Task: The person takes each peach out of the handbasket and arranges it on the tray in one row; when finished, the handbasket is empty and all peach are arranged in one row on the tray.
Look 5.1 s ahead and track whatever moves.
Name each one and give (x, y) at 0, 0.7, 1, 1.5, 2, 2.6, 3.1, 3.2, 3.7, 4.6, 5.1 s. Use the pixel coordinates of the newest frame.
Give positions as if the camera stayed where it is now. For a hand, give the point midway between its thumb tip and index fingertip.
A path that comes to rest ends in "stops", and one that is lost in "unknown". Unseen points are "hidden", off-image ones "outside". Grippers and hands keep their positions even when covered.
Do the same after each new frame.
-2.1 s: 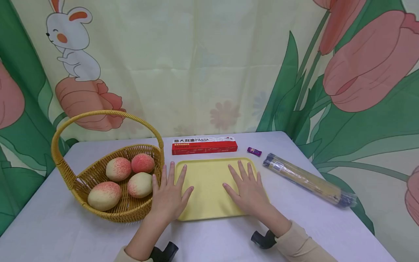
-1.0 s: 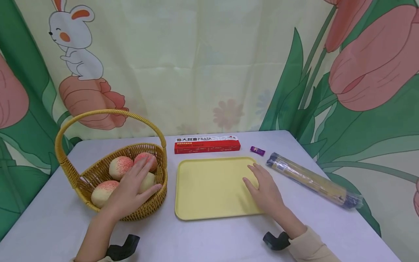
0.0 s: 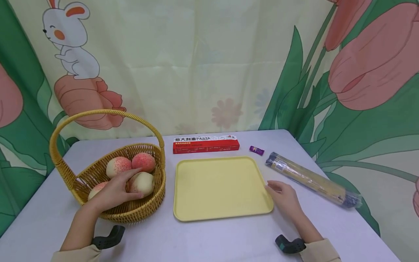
cream and pink peach: (141, 184) (142, 184) (143, 185) (143, 185) (141, 181) (155, 175) (184, 182) (190, 185) (198, 191) (200, 189) (204, 188)
left hand: (145, 182) (147, 183) (148, 184) (149, 186) (146, 181) (160, 175) (189, 184) (194, 186) (203, 192) (205, 190) (209, 189)

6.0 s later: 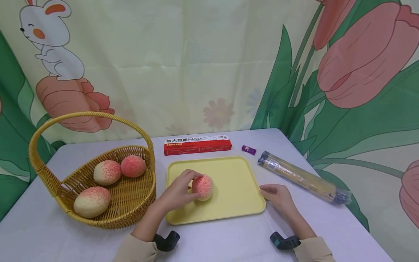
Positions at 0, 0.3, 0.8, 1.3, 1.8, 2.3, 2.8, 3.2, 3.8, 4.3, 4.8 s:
cream and pink peach: (202, 187) (210, 185) (223, 180) (231, 178) (241, 175) (245, 173) stops
left hand: (204, 187) (212, 184) (226, 180) (235, 177) (244, 174) (249, 172) (250, 172) (250, 172) (241, 168) (227, 163) (204, 158)

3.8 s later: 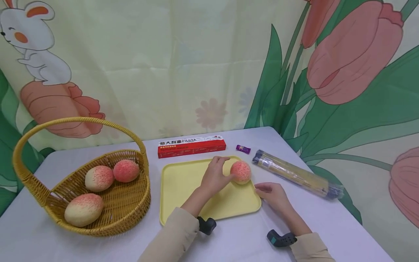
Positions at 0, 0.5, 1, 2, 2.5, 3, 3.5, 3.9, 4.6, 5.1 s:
left hand: (236, 168) (221, 163) (199, 159) (142, 158) (125, 149) (131, 158) (132, 161) (133, 168) (137, 173) (137, 172)

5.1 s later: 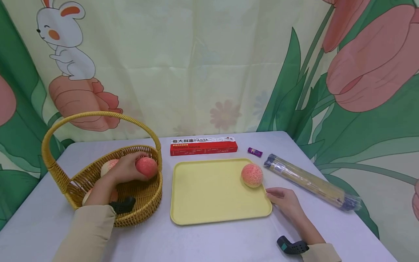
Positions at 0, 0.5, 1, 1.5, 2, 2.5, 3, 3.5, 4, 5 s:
deep pink peach: (146, 167) (140, 160) (141, 164) (150, 173) (173, 176) (201, 177) (210, 181) (212, 187) (213, 188) (222, 182)
left hand: (151, 168) (146, 160) (147, 164) (155, 175) (178, 178) (206, 179) (215, 183) (217, 189) (217, 190) (226, 182)

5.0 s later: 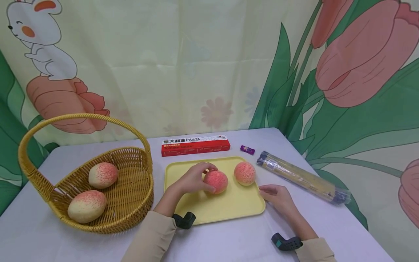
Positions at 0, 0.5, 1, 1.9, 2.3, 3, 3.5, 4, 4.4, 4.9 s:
deep pink peach: (215, 182) (220, 178) (222, 176) stops
left hand: (219, 181) (222, 178) (225, 175) (218, 170) (201, 163) (173, 155) (141, 155) (127, 151) (122, 154) (119, 165)

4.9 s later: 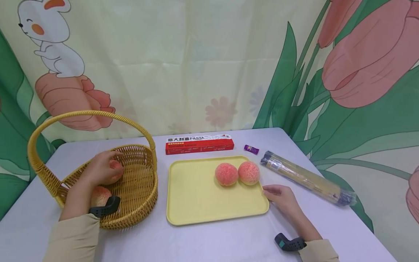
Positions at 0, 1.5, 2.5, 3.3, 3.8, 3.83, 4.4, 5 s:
cream and pink peach: (111, 172) (110, 171) (124, 155) (147, 160) (180, 168) (181, 168) (196, 181) (198, 188)
left hand: (124, 162) (118, 170) (129, 151) (151, 159) (183, 169) (185, 169) (202, 180) (202, 186)

